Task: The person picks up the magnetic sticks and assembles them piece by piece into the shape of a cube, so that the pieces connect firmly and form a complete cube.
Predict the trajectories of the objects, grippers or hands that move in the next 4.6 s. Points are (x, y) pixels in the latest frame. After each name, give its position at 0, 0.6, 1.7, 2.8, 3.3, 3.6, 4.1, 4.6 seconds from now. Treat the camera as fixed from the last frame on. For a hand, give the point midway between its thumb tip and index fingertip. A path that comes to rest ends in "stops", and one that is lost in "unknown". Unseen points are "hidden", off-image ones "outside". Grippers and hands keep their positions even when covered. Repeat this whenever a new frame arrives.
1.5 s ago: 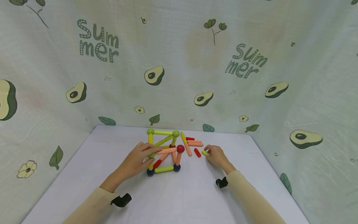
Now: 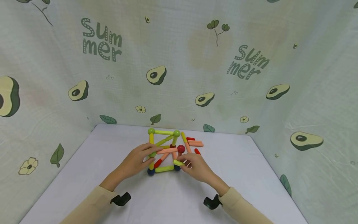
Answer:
short lime green magnetic stick: (178, 163) (195, 167) stops
peach magnetic stick: (189, 149) (189, 149) (190, 151) (198, 156) (183, 161) (173, 165) (163, 166) (159, 167)
long yellow magnetic stick: (185, 139) (185, 139) (179, 143) (185, 153) stops
right hand: (179, 166) (196, 167) (188, 154) (199, 160) (183, 165) (174, 169) (164, 169) (159, 170)

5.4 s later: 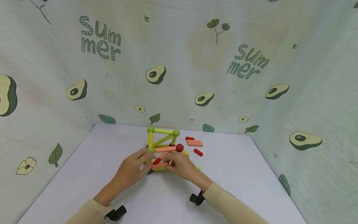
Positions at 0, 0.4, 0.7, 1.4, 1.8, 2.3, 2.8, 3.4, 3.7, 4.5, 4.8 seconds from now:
short lime green magnetic stick: (199, 168) (199, 168) (199, 168) (199, 168) (194, 168) (180, 164) (175, 164) (174, 162) (173, 158) (171, 155) (171, 155)
left hand: (153, 165) (160, 168) (163, 168) (164, 168) (165, 168) (165, 169) (165, 169) (169, 167) (169, 164) (167, 160) (167, 161)
right hand: (164, 167) (165, 166) (168, 166) (195, 167) (194, 171) (180, 168) (174, 167) (176, 164) (180, 153) (177, 152) (176, 153)

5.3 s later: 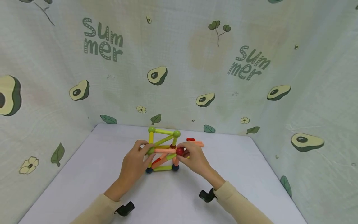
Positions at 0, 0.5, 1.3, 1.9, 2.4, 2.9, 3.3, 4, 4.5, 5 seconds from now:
short lime green magnetic stick: (171, 156) (170, 156) (164, 159) hidden hidden hidden hidden hidden hidden hidden
long yellow magnetic stick: (185, 154) (185, 154) (185, 162) (177, 176) (177, 176) (173, 176) stops
left hand: (154, 153) (153, 152) (149, 147) (148, 140) (158, 162) (153, 156) (154, 156) stops
right hand: (177, 154) (183, 141) (179, 142) (182, 149) (183, 150) (182, 150) (181, 149) (186, 166) (173, 175) (172, 175)

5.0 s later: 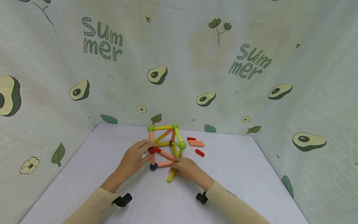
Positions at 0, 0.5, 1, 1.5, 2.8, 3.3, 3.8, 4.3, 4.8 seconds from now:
long yellow magnetic stick: (172, 174) (171, 178) (174, 155) (169, 148) stops
right hand: (172, 175) (173, 180) (175, 160) (170, 150) (176, 149) (197, 142) (201, 147) (204, 150) (207, 152)

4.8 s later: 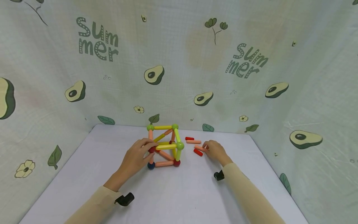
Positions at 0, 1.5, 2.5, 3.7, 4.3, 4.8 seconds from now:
peach magnetic stick: (200, 148) (194, 151) (173, 163) (160, 163) (164, 163) (166, 164)
left hand: (155, 151) (153, 153) (153, 153) (153, 165) (166, 166) (165, 166)
right hand: (205, 152) (200, 154) (175, 166) (165, 164) (174, 164) (201, 154)

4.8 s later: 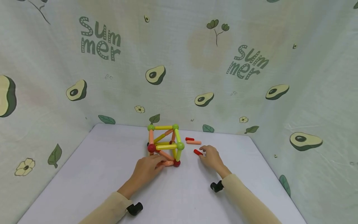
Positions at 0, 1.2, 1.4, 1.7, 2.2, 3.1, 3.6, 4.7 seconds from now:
short red magnetic stick: (198, 152) (179, 161) (177, 161) (176, 162) (175, 160) (173, 152) (172, 152) (176, 152)
left hand: (166, 166) (166, 166) (166, 166) (166, 166) (171, 165) (169, 158) (167, 158) (151, 131)
right hand: (201, 155) (181, 165) (178, 165) (177, 165) (179, 160) (176, 149) (176, 149) (182, 147)

